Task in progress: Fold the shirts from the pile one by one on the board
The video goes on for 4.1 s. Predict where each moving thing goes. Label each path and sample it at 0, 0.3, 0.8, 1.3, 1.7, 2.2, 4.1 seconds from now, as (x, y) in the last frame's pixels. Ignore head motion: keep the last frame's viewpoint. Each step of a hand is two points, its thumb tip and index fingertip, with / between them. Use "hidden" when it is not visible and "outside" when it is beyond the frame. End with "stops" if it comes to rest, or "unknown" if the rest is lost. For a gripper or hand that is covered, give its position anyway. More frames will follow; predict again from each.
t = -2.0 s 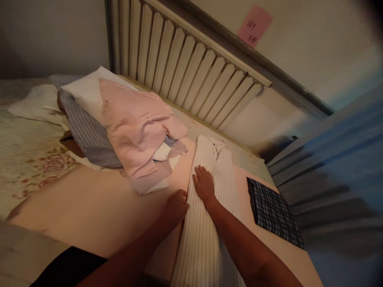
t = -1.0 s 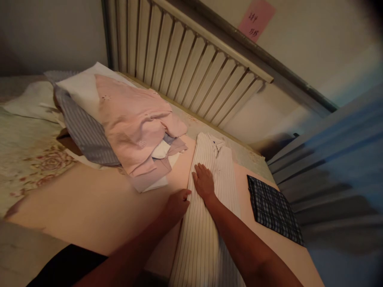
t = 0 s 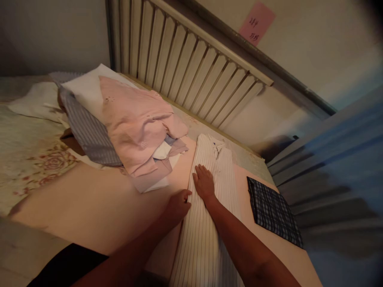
white pinstriped shirt: (209, 205) (210, 204) (210, 205) (211, 208) (213, 211) (211, 212) (220, 240)
left hand: (186, 204)/(192, 194) (186, 205)/(191, 193) (187, 204)/(191, 188) (186, 203)/(191, 189) (186, 202)/(190, 188) (185, 203)/(191, 189) outside
right hand: (195, 174)/(195, 167) (195, 174)/(195, 167) (196, 174)/(195, 167) (211, 173)/(209, 170) (221, 210)/(220, 211) (219, 220)/(216, 211) outside

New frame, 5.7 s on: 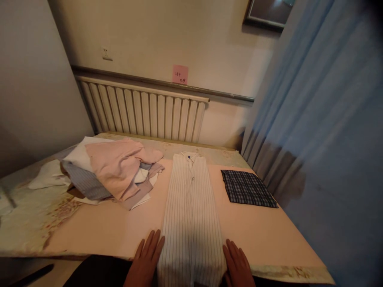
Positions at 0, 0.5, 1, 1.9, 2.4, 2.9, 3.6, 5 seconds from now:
white pinstriped shirt: (191, 217) (192, 217) (191, 217) (191, 226) (191, 198) (192, 203) (192, 214) (191, 211)
left hand: (151, 255)/(164, 238) (146, 262)/(167, 239) (149, 255)/(171, 236) (159, 281)/(174, 267) (175, 191)/(176, 200) (171, 220)/(170, 222) (162, 230)/(163, 219) (178, 209)/(176, 198)
right hand: (234, 268)/(224, 248) (232, 269)/(221, 247) (223, 262)/(216, 247) outside/(224, 267) (214, 190)/(212, 198) (219, 226)/(223, 228) unknown

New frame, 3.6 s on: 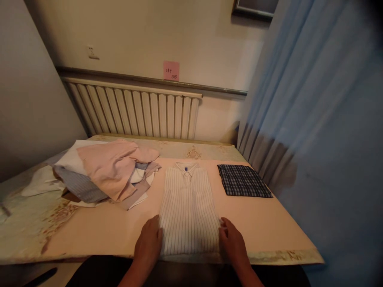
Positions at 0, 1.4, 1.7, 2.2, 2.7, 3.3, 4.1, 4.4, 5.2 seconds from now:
left hand: (160, 227)/(160, 217) (175, 206)/(172, 196) (170, 212)/(168, 201) (170, 213)/(167, 202) (189, 214)/(189, 203) (186, 216)/(183, 204) (171, 209)/(169, 199) stops

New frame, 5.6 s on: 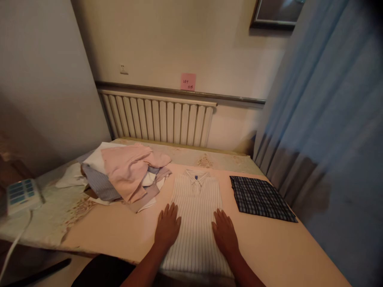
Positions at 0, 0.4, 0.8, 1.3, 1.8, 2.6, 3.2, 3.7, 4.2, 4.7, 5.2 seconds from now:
left hand: (178, 217)/(177, 207) (178, 218)/(177, 207) (178, 218)/(177, 207) (178, 218)/(177, 207) (178, 218)/(177, 207) (178, 218)/(178, 207) (207, 235)/(206, 221) (203, 239)/(204, 223) (198, 237)/(197, 222) (192, 236)/(192, 221) (187, 233)/(188, 219)

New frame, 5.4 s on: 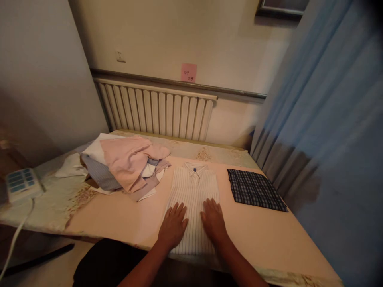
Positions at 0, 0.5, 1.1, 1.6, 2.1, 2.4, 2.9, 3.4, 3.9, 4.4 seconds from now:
left hand: (186, 220)/(187, 208) (185, 220)/(187, 208) (185, 219)/(187, 208) (185, 219)/(187, 208) (185, 219)/(186, 208) (185, 219)/(187, 208) (183, 236)/(186, 218) (170, 248)/(180, 235) (161, 246)/(177, 235) (157, 241)/(171, 227)
right hand: (204, 213)/(203, 203) (190, 232)/(188, 218) (203, 230)/(201, 218) (204, 230)/(202, 218) (205, 230)/(202, 218) (205, 230)/(202, 218) (209, 249)/(206, 231) (225, 255)/(218, 240) (233, 247)/(218, 232) (228, 229)/(213, 221)

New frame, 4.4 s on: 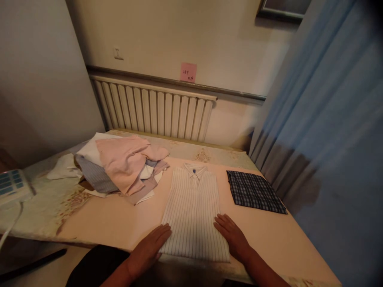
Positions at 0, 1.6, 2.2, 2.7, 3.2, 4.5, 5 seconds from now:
white pinstriped shirt: (193, 212) (193, 202) (193, 212) stops
left hand: (156, 247)/(170, 231) (175, 191)/(173, 193) (166, 214)/(166, 213) (196, 218)/(199, 207) (192, 217)/(190, 203) (171, 207)/(169, 212) (174, 205)/(173, 205)
right hand: (229, 233)/(214, 224) (213, 198)/(213, 200) (222, 220)/(221, 225) (204, 219)/(201, 209) (204, 222)/(201, 210) unknown

